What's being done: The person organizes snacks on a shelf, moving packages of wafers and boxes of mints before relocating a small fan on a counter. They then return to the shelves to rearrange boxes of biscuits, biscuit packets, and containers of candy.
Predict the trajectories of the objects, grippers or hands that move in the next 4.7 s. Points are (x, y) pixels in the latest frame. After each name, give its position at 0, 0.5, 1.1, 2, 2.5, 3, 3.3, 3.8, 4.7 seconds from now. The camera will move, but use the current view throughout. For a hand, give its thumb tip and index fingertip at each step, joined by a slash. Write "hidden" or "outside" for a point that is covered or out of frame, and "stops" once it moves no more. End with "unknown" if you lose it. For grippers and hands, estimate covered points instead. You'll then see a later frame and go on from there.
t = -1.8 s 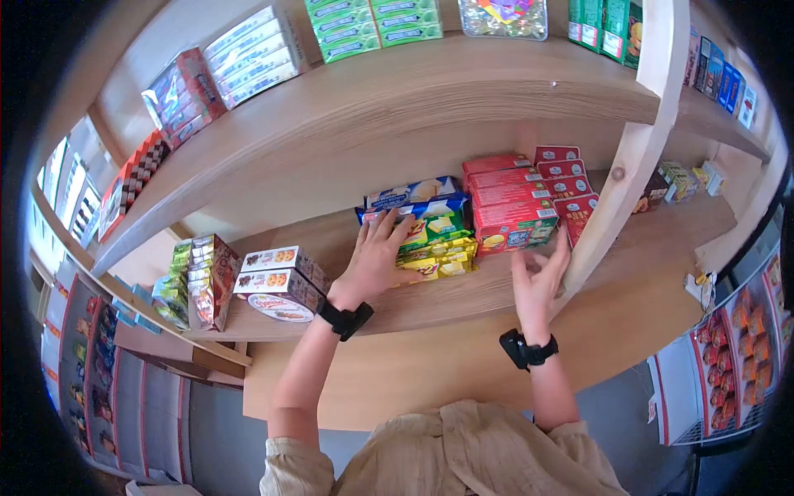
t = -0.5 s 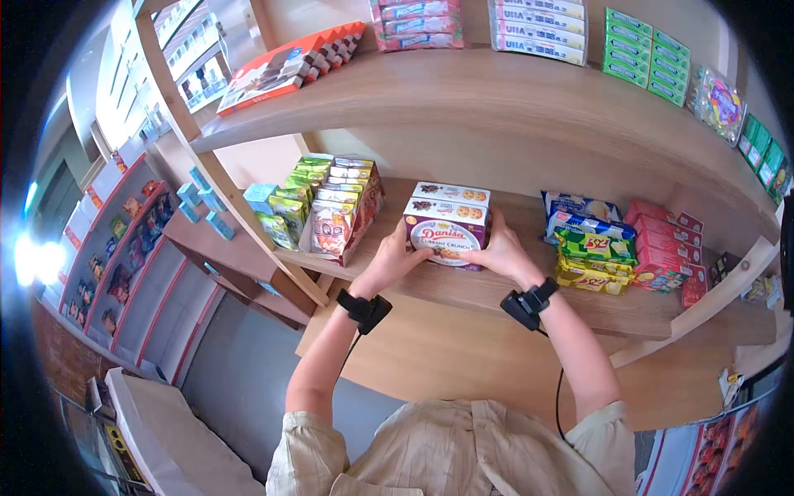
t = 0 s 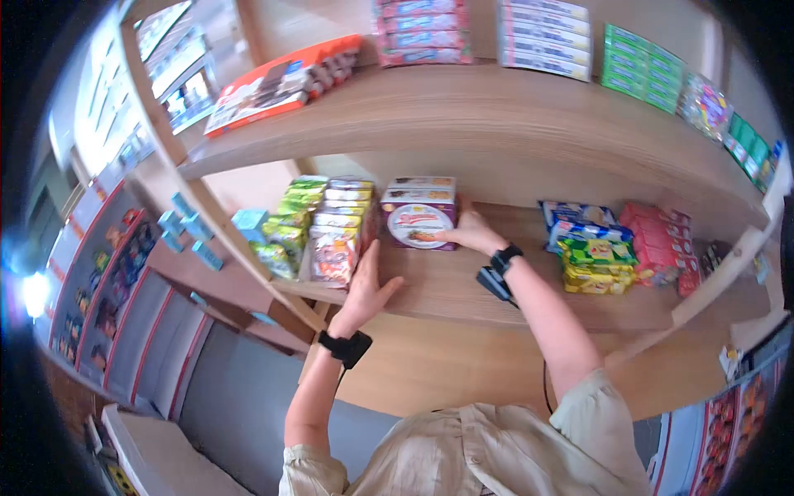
pair of purple Danisa cookie boxes: (419, 215) (440, 213) stops
blue wafer biscuit pack: (589, 233) (589, 233) (582, 229) (566, 236) (539, 230) (533, 228) (539, 226) (532, 223) (550, 213)
blue wafer biscuit pack: (577, 215) (577, 215) (580, 212) (562, 226) hidden hidden hidden (536, 214) (564, 198)
green 3+2 biscuit pack: (597, 250) (597, 250) (586, 253) (576, 254) (534, 248) (523, 244) (524, 245) (520, 238) (530, 233)
yellow 3+2 biscuit pack: (599, 269) (599, 269) (585, 272) (577, 272) (537, 266) (527, 263) (528, 262) (524, 256) (535, 252)
yellow 3+2 biscuit pack: (597, 284) (597, 284) (584, 286) (577, 284) (537, 277) (528, 275) (528, 274) (523, 267) (532, 266)
left hand: (398, 280)/(374, 239) (483, 278)/(478, 218) (558, 193)/(540, 200) (533, 215)/(530, 204) unknown
right hand: (433, 238)/(454, 196) (518, 293)/(530, 244) (607, 290)/(608, 228) (601, 287)/(592, 226) (565, 280)/(556, 222) (556, 276)/(557, 223) (557, 276)/(559, 223) (548, 273)/(555, 213) (569, 247)/(578, 228)

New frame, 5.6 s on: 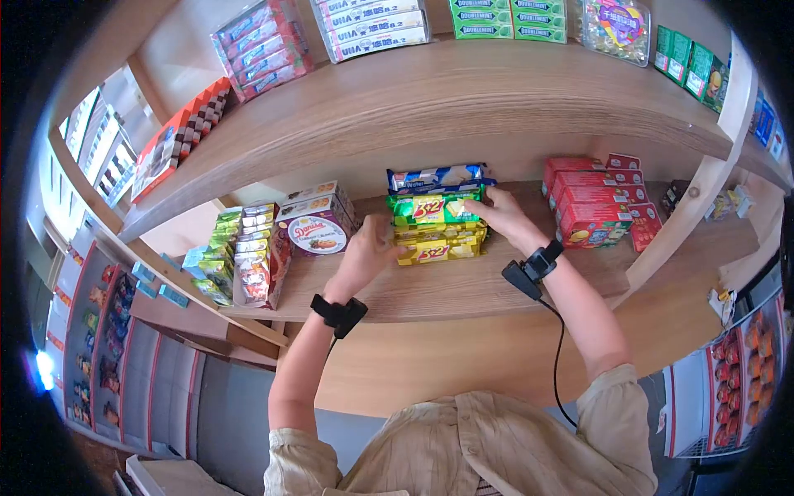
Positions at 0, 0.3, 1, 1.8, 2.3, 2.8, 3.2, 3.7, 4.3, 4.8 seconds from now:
blue wafer biscuit pack: (440, 190) (440, 190) (440, 190) (433, 193) (464, 162) (474, 166) (481, 168) (436, 176) (433, 181) (430, 181)
left hand: (396, 239)/(379, 214) (405, 254)/(389, 242) (408, 246)/(389, 230) (410, 227)/(396, 204) (414, 235)/(400, 202) (410, 212)/(402, 192) (408, 195)/(402, 178) (407, 208)/(407, 199) (402, 208)/(395, 200) (398, 207)/(389, 202)
right hand: (464, 203)/(466, 197) (465, 207)/(463, 202) (468, 213)/(466, 205) (450, 203)/(444, 184) (466, 158)/(475, 129) (480, 157)/(487, 137) (487, 152)/(500, 133) (459, 172)/(466, 148) (443, 167)/(452, 151) (446, 181)/(452, 164)

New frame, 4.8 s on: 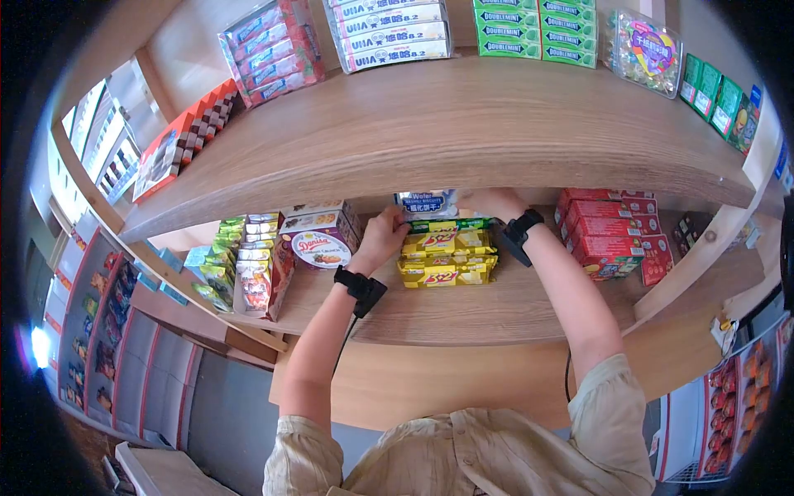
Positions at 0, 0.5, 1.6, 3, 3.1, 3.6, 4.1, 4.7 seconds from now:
blue wafer biscuit pack: (442, 202) (443, 203) (448, 200) (485, 187) (489, 196) (482, 306) stops
yellow 3+2 biscuit pack: (447, 243) (447, 243) (442, 248) (450, 238) (450, 238) (451, 239) (454, 240) (426, 202)
left hand: (406, 226)/(398, 220) (404, 226)/(390, 219) (422, 273)/(401, 232) (428, 249)/(410, 228) (427, 249)/(411, 228) (426, 248)/(413, 223) (425, 247)/(423, 225) (392, 213)/(383, 190)
right hand: (458, 204)/(465, 185) (472, 190)/(480, 170) (482, 247)/(504, 235) (497, 179)/(493, 171) (526, 185)/(519, 175) (520, 281)/(533, 263) (464, 224)/(460, 211) (468, 202)/(467, 176)

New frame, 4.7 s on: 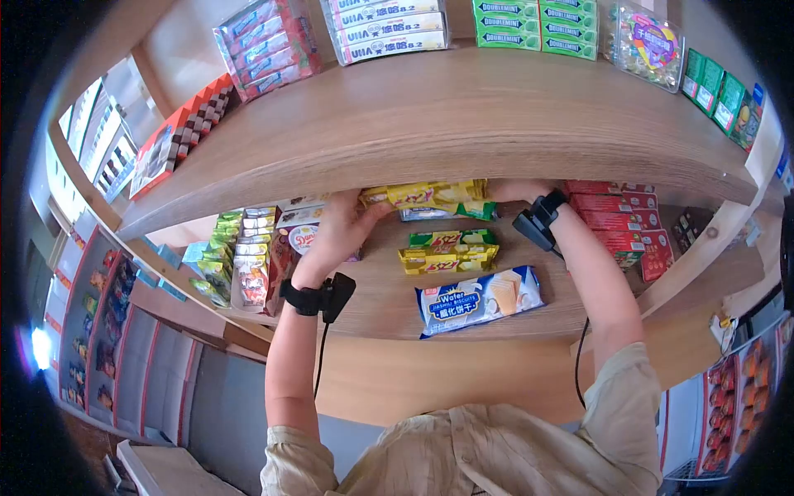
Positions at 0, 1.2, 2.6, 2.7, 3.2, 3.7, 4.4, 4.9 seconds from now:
green 3+2 biscuit pack: (452, 212) (457, 211) (480, 189) (482, 187) (469, 192) (439, 230) stops
yellow 3+2 biscuit pack: (423, 195) (419, 196) (433, 219) (440, 228) (450, 232) (451, 247) stops
left hand: (389, 206)/(380, 183) (385, 207)/(377, 188) (396, 220)/(392, 206) (408, 220)/(404, 210) (419, 222)/(419, 221) (412, 226)/(407, 201) (413, 233)/(408, 209) (425, 260)/(404, 207)
right hand: (467, 194)/(465, 169) (471, 195)/(470, 194) (497, 181)/(498, 176) (502, 177)/(503, 170) (492, 175)/(489, 161) (459, 223)/(456, 211) (505, 324)/(498, 274) (512, 318)/(509, 285)

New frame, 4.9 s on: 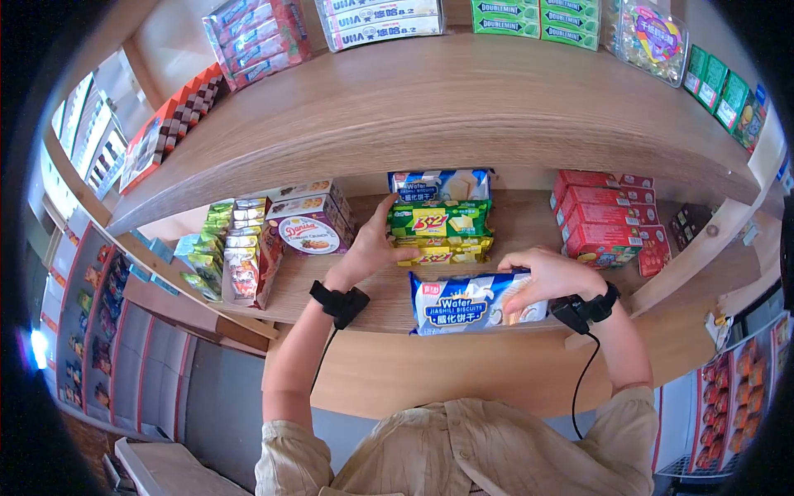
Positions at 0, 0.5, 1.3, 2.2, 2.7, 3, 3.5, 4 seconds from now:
blue wafer biscuit pack: (478, 301) (461, 214) (450, 194) (464, 195) (459, 196) (445, 194) (445, 192) (558, 214)
left hand: (417, 251)/(397, 197) (418, 256)/(400, 198) (425, 252)/(395, 190) (422, 203)/(417, 184) (419, 212)/(392, 175) (415, 219)/(392, 186) (414, 228)/(399, 198) (405, 233)/(401, 202)
right hand: (507, 312)/(504, 278) (496, 236)/(506, 197) (461, 187)/(461, 167) (462, 177)/(465, 153) (471, 175)/(483, 163) (467, 188)/(473, 166) (472, 195)/(480, 175) (561, 203)/(580, 186)

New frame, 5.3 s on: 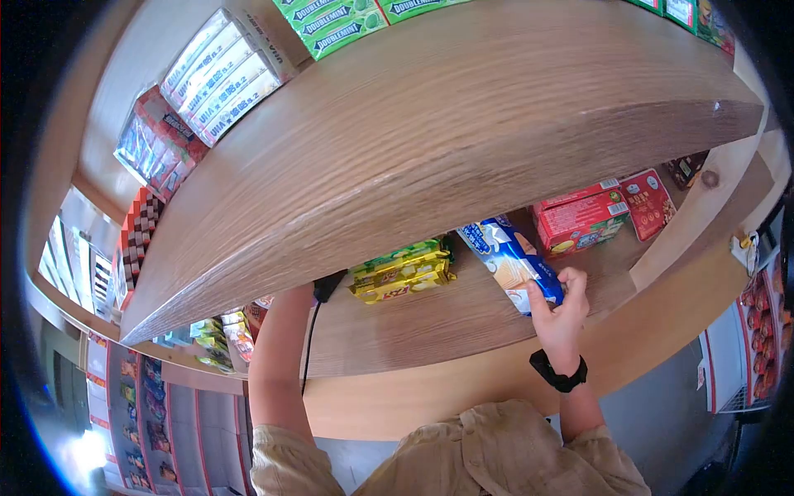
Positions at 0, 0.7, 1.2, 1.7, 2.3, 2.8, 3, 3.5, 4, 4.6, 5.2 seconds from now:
blue wafer biscuit pack: (509, 262) (501, 257) (383, 227) (381, 226) (384, 229) (384, 228) (382, 227) (381, 226) stops
left hand: (377, 213)/(377, 204) (388, 270)/(377, 233) (387, 286)/(377, 252) (385, 279)/(371, 243) (378, 281)/(360, 247) (374, 278)/(358, 245) (371, 282)/(351, 250) (357, 282)/(339, 255) (344, 271)/(336, 264) (346, 270)/(344, 276) (347, 273)/(342, 271)
right hand: (530, 284)/(560, 278) (530, 285)/(560, 277) (423, 184)/(436, 156) (411, 197)/(416, 175) (415, 208)/(420, 184) (417, 205)/(421, 176) (419, 207)/(423, 176) (421, 214)/(420, 193) (414, 215)/(418, 187) (417, 245)/(442, 239) (425, 245)/(440, 238)

